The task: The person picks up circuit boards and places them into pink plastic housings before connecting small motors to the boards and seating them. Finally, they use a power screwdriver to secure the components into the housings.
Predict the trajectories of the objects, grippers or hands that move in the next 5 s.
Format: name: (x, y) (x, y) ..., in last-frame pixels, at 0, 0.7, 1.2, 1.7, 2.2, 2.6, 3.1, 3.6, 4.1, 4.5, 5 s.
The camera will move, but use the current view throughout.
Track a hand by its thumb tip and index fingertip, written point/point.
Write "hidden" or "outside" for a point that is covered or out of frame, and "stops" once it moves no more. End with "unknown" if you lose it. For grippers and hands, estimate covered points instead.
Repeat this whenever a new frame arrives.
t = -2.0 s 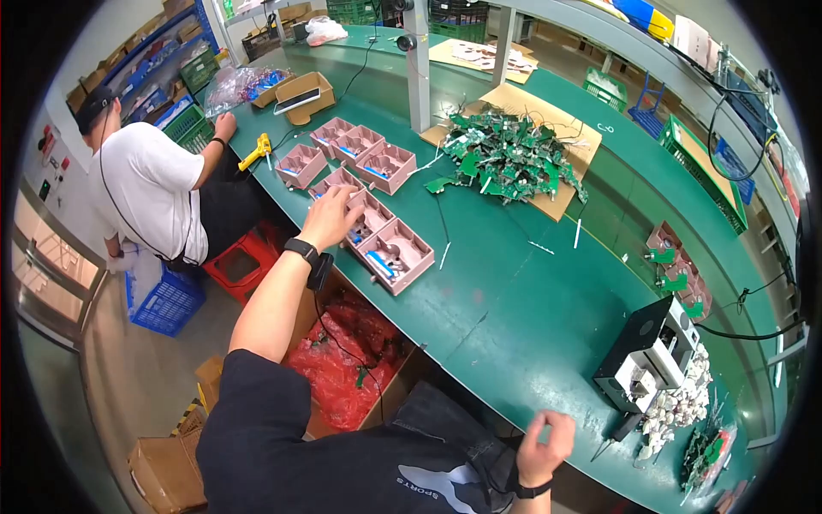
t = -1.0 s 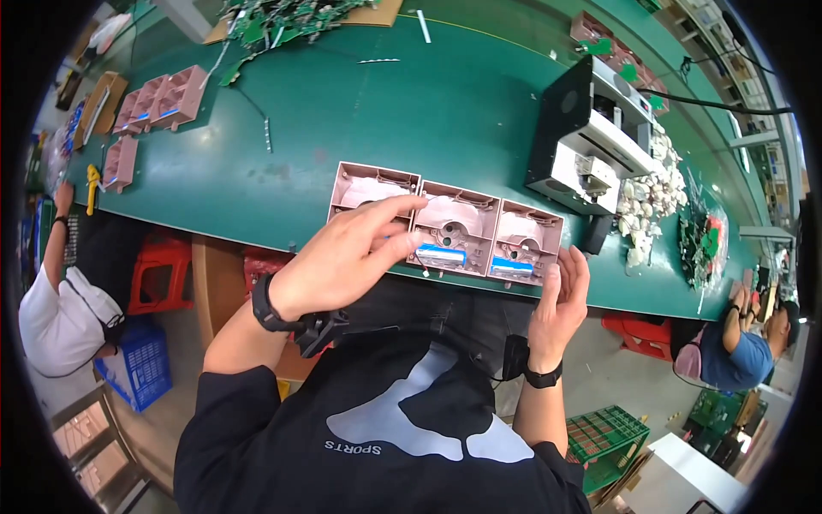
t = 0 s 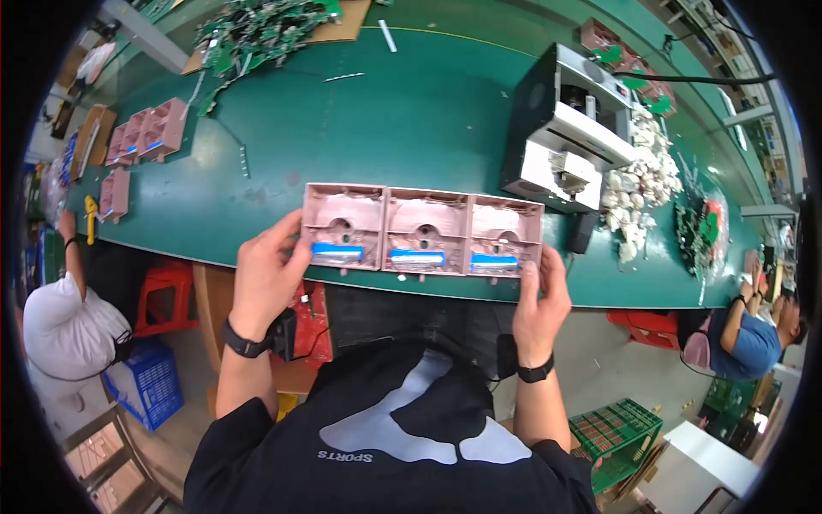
pink plastic housing with blue battery: (503, 238) (512, 241) (508, 237) (508, 237) (508, 237) (508, 237) (508, 237) (508, 237) (511, 237) (525, 251) (528, 255)
green circuit board with wire: hidden hidden hidden hidden hidden (230, 89) (496, 323) (591, 387) (578, 402) (500, 447) (485, 439)
green circuit board with wire: hidden hidden hidden (174, 10) (355, 142) stops
green circuit board with wire: hidden hidden hidden outside (390, 105) stops
left hand: (305, 240)/(303, 213) (305, 204)/(300, 185) (262, 60)/(247, 49) (175, 9)/(184, 13) (272, 76)/(258, 68) (211, 97)/(215, 91) (460, 306)/(476, 300) (504, 318)/(506, 295) (484, 271)/(521, 202) (492, 280)/(538, 216) (494, 287)/(541, 222)
right hand: (531, 265)/(542, 244) (542, 269)/(548, 252) (549, 308)/(562, 293) (546, 301)/(557, 284) (556, 319)/(569, 302) (551, 314)/(565, 297) (476, 327)/(482, 279) (586, 371)/(581, 373) (583, 405)/(576, 404) (503, 435)/(523, 433) (487, 428)/(499, 423)

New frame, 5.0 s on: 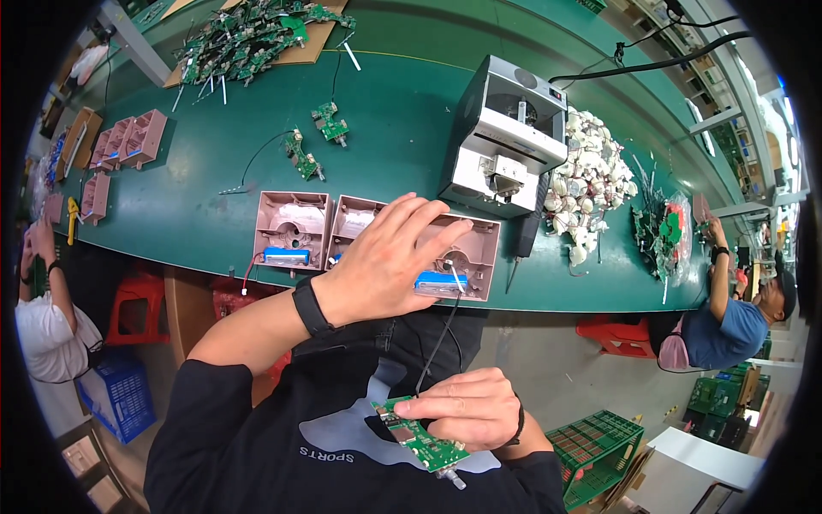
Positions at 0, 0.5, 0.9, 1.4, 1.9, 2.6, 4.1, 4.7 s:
pink plastic housing with blue battery: (461, 257) (461, 268) (461, 272) (444, 272) (462, 308) (453, 245) stops
pink plastic housing with blue battery: (352, 227) (352, 227) (352, 227) (352, 227) (352, 227) (352, 227) (352, 227) (372, 248)
green circuit board with wire: (421, 437) (455, 384) (473, 362) (439, 369) (439, 373) (445, 301) stops
green circuit board with wire: (303, 155) (303, 155) (303, 155) (303, 155) (303, 155) (303, 155) (439, 350) (549, 319)
left hand: (431, 290)/(469, 223) (422, 310)/(456, 266) (419, 322)/(450, 291) (397, 320)/(432, 300) (425, 345)/(455, 325) (430, 282)/(447, 264) (381, 357)/(394, 327) (373, 293)/(396, 215)
right hand: (423, 426)/(435, 421) (455, 386)/(468, 384) (478, 380)/(475, 360) (466, 351)/(483, 348) (449, 335)/(449, 316) (457, 302)/(463, 295) (411, 348)/(413, 313) (553, 307)/(547, 273)

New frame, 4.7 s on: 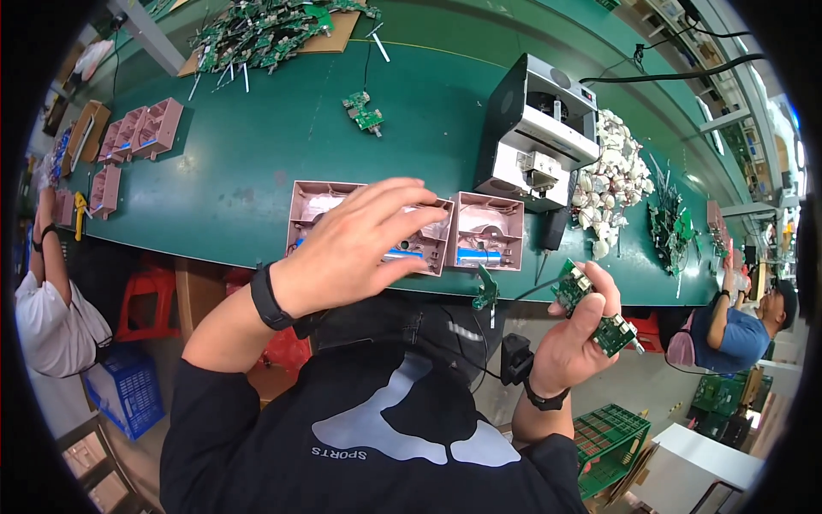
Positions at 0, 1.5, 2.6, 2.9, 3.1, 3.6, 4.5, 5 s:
pink plastic housing with blue battery: (417, 238) (432, 250) (394, 217) (373, 242) (383, 265) (414, 228) (419, 223) (419, 223)
green circuit board with wire: (593, 308) (566, 314) (414, 348) (380, 341) (386, 358) (404, 287) (413, 279) (413, 279)
green circuit board with wire: (363, 113) (363, 113) (363, 113) (363, 113) (363, 113) (363, 113) (363, 113) (350, 98)
left hand: (414, 283)/(443, 206) (415, 296)/(445, 212) (371, 289)/(386, 248) (342, 310)/(359, 269) (346, 323)/(368, 288) (391, 273)/(402, 247) (391, 232)/(409, 187) (341, 103)/(352, 96)
right hand: (595, 298)/(587, 266) (551, 259)/(566, 225) (424, 346)/(408, 341) (468, 299)/(489, 256) (415, 293)/(413, 263) (413, 300)/(420, 300) (432, 346)/(442, 338) (438, 347)/(446, 331)

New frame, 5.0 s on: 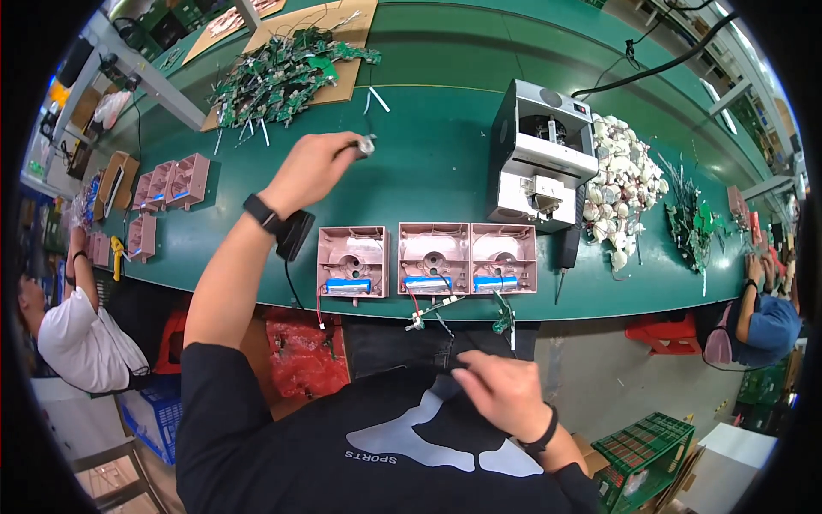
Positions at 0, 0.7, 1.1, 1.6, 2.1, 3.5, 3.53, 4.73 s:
pink plastic housing with blue battery: (352, 262) (352, 262) (352, 262) (352, 262) (345, 263) (338, 258) (339, 258) (322, 271)
green circuit board with wire: (361, 148) (409, 365) (443, 435) (386, 377) (378, 376) (374, 380) (374, 380) (317, 394)
left hand: (354, 154)/(363, 145) (403, 371)/(420, 346) (312, 298)/(304, 217) (347, 298)/(361, 224) (340, 298)/(350, 222) (334, 295)/(331, 229) (335, 296)/(331, 231) (313, 326)/(314, 291)
right hand: (460, 371)/(466, 355) (414, 347)/(406, 321) (427, 409)/(417, 397) (381, 391)/(380, 379) (379, 390)/(374, 378) (375, 392)/(372, 383) (376, 391)/(372, 382) (362, 374)/(352, 364)

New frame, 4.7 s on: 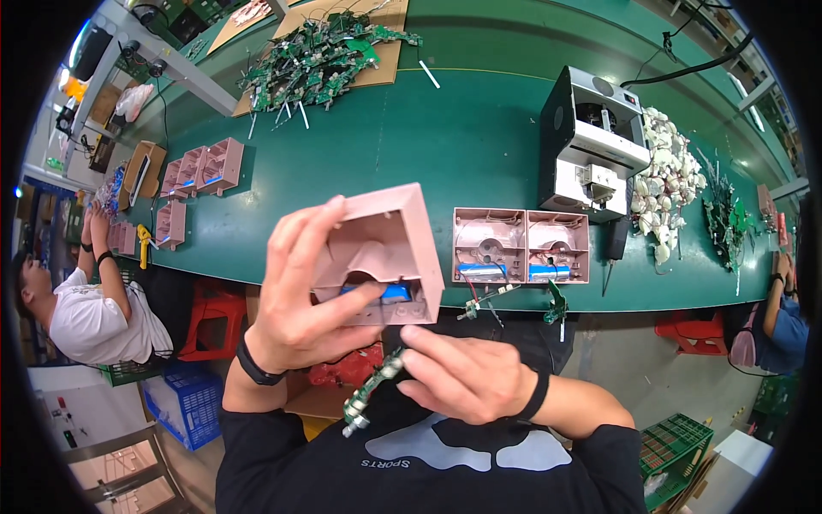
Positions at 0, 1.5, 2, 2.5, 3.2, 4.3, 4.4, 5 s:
pink plastic housing with blue battery: (489, 245) (489, 245) (489, 245) (489, 245) (491, 242) (508, 231) stops
pink plastic housing with blue battery: (376, 257) (366, 250) (413, 241) (415, 239) (414, 232) (423, 229) stops
green circuit board with wire: (372, 389) (360, 325) (396, 301) (395, 302) (396, 293) (407, 308) stops
bunch of small white motors: hidden hidden hidden hidden hidden (661, 254) (657, 257) (720, 221)
left hand: (363, 316)/(368, 279) (362, 292)/(365, 266) (397, 277)/(410, 258) (400, 272)/(412, 245) (397, 267)/(414, 237) (541, 247)/(538, 234) (537, 252)/(532, 235) (514, 257)/(520, 250)
right hand: (418, 367)/(410, 356) (401, 320)/(400, 307) (432, 353)/(425, 328) (604, 285)/(604, 278) (589, 270)/(584, 258) (653, 253)/(667, 242) (653, 255)/(664, 244) (729, 211)/(721, 200)

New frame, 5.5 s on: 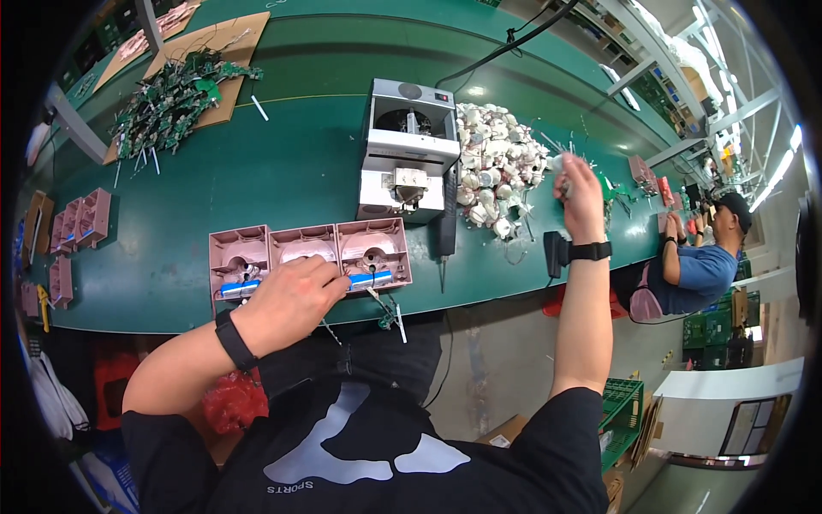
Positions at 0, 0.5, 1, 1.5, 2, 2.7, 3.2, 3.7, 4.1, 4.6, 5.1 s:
bunch of small white motors: (563, 177) (609, 138) (652, 89) (684, 91) (596, 169) (587, 192) (478, 302) (381, 380) (308, 361) (282, 348) (235, 301)
small white motor with wires: hidden hidden (549, 136) (550, 133) (519, 167) (477, 183) hidden hidden hidden hidden hidden
small white motor with wires: hidden hidden hidden hidden hidden (532, 211) (532, 211) (537, 205) (573, 214) (526, 275) (633, 109)
left hand: (331, 300)/(338, 288) (354, 309)/(370, 257) (465, 248)/(466, 231) (509, 120)/(519, 152) (513, 147)/(523, 163) (507, 138)/(512, 176) (467, 251)/(495, 273) (398, 351)/(414, 376) (300, 330)/(332, 358) (267, 327)/(305, 351) (217, 286)/(253, 298)
right hand: (574, 156)/(565, 153) (623, 126)/(612, 119) (664, 73)/(647, 62) (702, 75)/(676, 51) (609, 144)/(582, 152) (607, 174)/(584, 172) (485, 301)/(493, 273) (531, 207)/(536, 203) (578, 213)/(568, 209) (537, 262)/(520, 264) (647, 105)/(630, 105)

